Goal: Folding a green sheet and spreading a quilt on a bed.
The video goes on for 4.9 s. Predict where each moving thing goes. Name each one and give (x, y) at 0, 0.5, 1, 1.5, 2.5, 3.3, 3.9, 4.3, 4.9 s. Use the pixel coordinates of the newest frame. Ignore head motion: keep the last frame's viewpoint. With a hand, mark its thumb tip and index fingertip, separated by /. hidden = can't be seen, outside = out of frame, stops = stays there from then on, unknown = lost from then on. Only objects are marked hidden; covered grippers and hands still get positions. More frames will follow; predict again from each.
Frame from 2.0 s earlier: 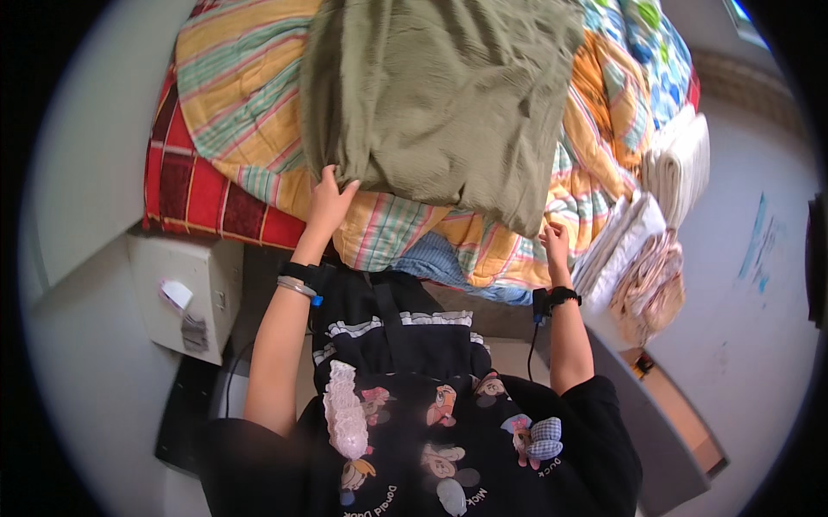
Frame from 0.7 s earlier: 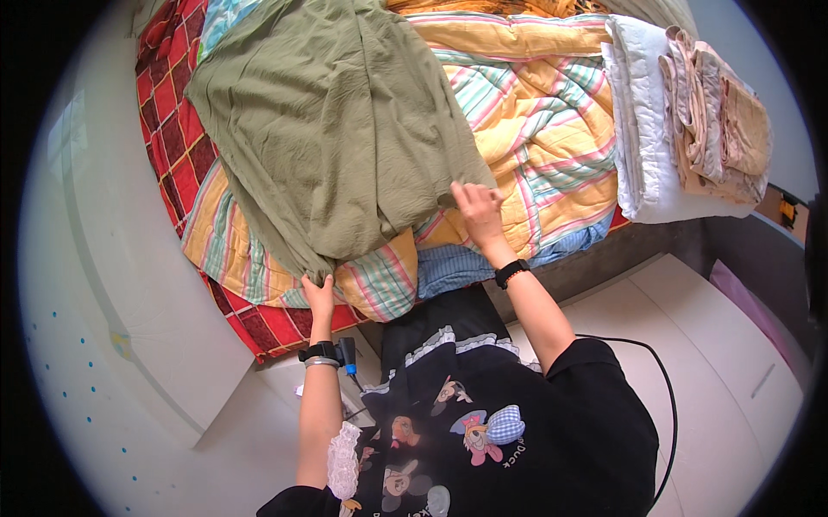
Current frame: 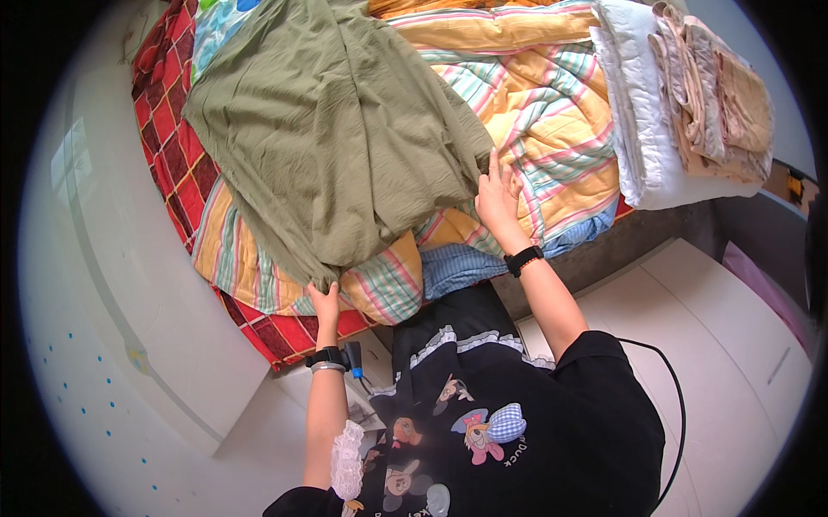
olive green sheet: (331, 127) (324, 122) (326, 133) (324, 122) (300, 161) (290, 194) (275, 217) (278, 192) (297, 177)
left hand: (334, 278)/(313, 275) (318, 272)/(301, 273) (318, 255)/(328, 240) (379, 215)/(368, 217) (272, 314)/(247, 303) (301, 332)/(290, 322) (286, 335)/(285, 320) (282, 349)/(277, 330) (304, 331)/(310, 325)
right hand: (486, 190)/(488, 182) (471, 182)/(478, 166) (440, 220)/(428, 208) (447, 221)/(449, 206) (504, 174)/(501, 163) (518, 194)/(515, 192) (521, 199)/(517, 203) (551, 188)/(553, 181) (496, 216)/(504, 210)

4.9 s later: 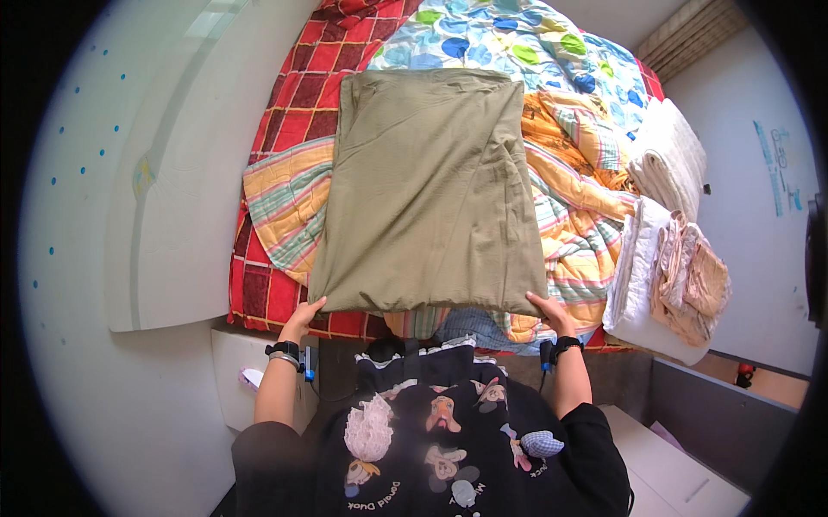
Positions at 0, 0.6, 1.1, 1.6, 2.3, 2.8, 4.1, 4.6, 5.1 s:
olive green sheet: (430, 184) (422, 28) (412, 174) (433, 213) (439, 214) (433, 211) (418, 205) (420, 162) outside
left hand: (325, 295)/(324, 297) (176, 14)/(190, 10) (223, 242)/(236, 240) (313, 311)/(315, 308) (296, 308)/(300, 305) (308, 319)/(307, 315) (329, 316)/(318, 304) (261, 167)/(270, 170) unknown
right hand: (531, 292)/(531, 295) (667, 43)/(659, 36) (603, 257)/(606, 236) (536, 310)/(538, 311) (560, 312)/(561, 312) (526, 317)/(518, 316) (521, 313)/(526, 305) (596, 178)/(587, 177) unknown

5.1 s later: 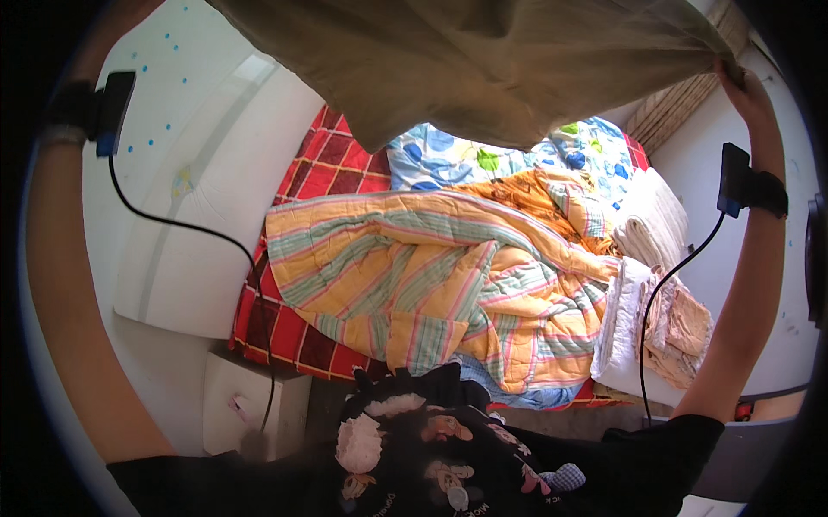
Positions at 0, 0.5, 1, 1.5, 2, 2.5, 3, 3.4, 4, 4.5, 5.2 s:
olive green sheet: (466, 62) (473, 128) (476, 281) (457, 295) (450, 296) (447, 297) (447, 296) (446, 296) (445, 296) (444, 290) (474, 103)
left hand: outside (190, 27)/(207, 16) (275, 244)/(274, 241) (305, 300)/(301, 300) (323, 300)/(319, 298) (303, 293)/(299, 297) (309, 296)/(305, 299) (310, 301)/(306, 302) (293, 310)/(292, 302) (288, 291)/(294, 285) outside
right hand: (725, 55)/(714, 47) (719, 92)/(712, 78) (620, 256)/(615, 245) (568, 306)/(571, 301) (561, 318)/(564, 313) (577, 330)/(579, 330) (562, 336)/(562, 336) (522, 355)/(534, 331) (555, 343)/(554, 333) (561, 345)/(562, 330) (743, 88)/(745, 71)

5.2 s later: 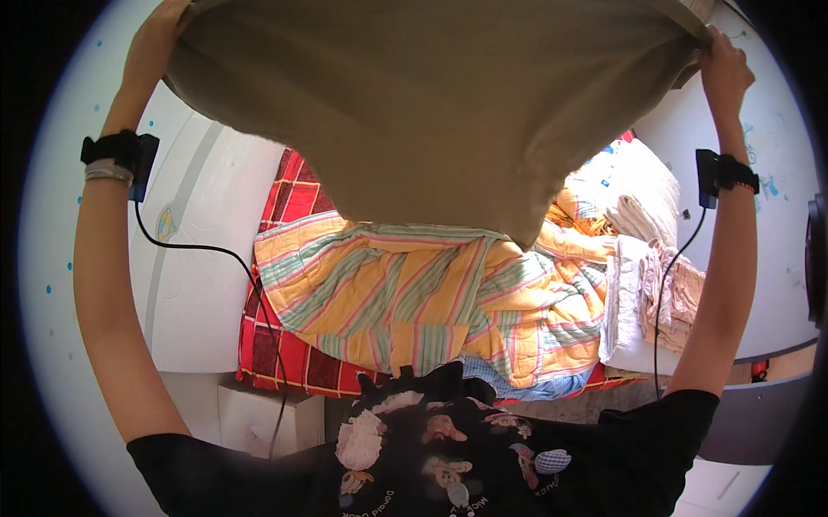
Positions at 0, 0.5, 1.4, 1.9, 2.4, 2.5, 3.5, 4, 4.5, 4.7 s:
olive green sheet: (437, 103) (445, 180) (435, 331) (436, 351) (430, 301) (427, 300) (423, 275) (427, 312) (421, 307) (416, 291)
left hand: (186, 13)/outside (235, 203)/(241, 193) (279, 418)/(287, 414) (291, 412)/(297, 403) (307, 294)/(313, 287) (322, 283)/(328, 279) (328, 248)/(326, 226) (342, 380)/(333, 389) (329, 362)/(332, 365) (312, 305)/(311, 306)
right hand: (707, 44)/(706, 27) (662, 228)/(656, 217) (603, 395)/(596, 386) (590, 385)/(585, 375) (534, 278)/(534, 273) (520, 273)/(519, 270) (498, 214)/(499, 197) (522, 347)/(537, 352) (529, 335)/(522, 338) (536, 298)/(529, 299)

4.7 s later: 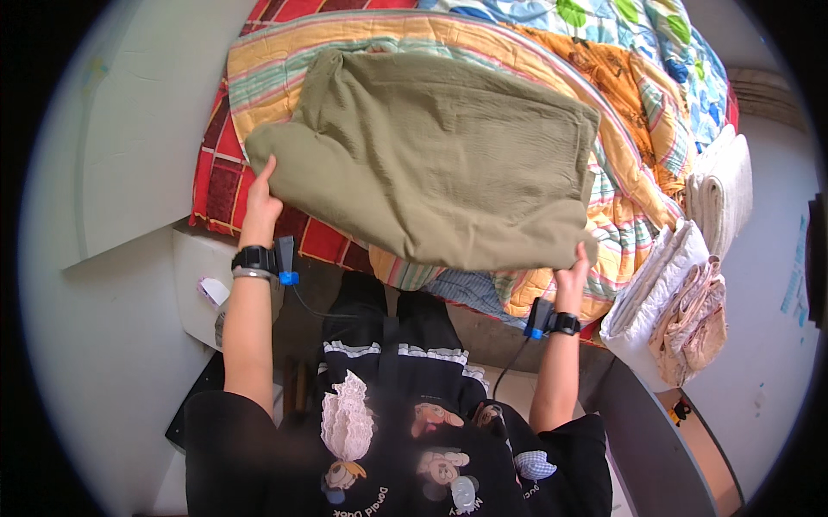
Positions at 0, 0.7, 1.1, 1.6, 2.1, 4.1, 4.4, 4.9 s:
olive green sheet: (435, 160) (454, 204) (451, 191) (450, 189) (452, 198) (384, 180) (381, 223) (515, 411)
left hand: (273, 152)/(276, 148) (300, 249)/(300, 239) (330, 142)/(320, 134) (346, 82)/(343, 90) (274, 190)/(270, 176) (316, 240)/(309, 230) (285, 257)/(282, 236) (265, 413)/(247, 315)
right hand: (582, 238)/(573, 230) (572, 310)/(564, 301) (561, 305)/(551, 299) (560, 310)/(552, 306) (562, 304)/(555, 299) (432, 262)/(438, 256) (450, 299)/(450, 278) (637, 397)/(639, 349)

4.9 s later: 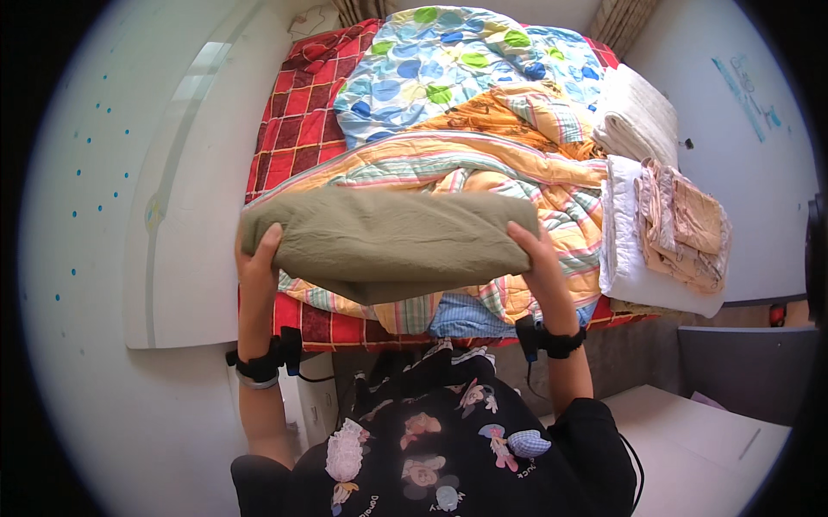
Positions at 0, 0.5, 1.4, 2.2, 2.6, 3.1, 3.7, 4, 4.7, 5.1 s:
olive green sheet: (392, 240) (437, 249) (438, 242) (432, 254) (433, 252) (434, 217) (431, 226) (442, 221) stops
left hand: (276, 226)/(276, 209) (368, 287)/(356, 272) (391, 289)/(399, 295) (394, 293)/(390, 290) (392, 280)/(390, 279) (407, 190)/(401, 191) (371, 250)/(356, 243) (367, 220)/(364, 218) (365, 250)/(362, 246) (366, 248)/(361, 248)
right hand: (515, 223)/(504, 207) (478, 302)/(481, 290) (459, 284)/(452, 283) (500, 288)/(501, 279) (500, 268)/(486, 248) (481, 255)/(478, 255) (485, 243)/(480, 251) (498, 244)/(492, 246) (488, 250)/(483, 254) (484, 231)/(481, 236)

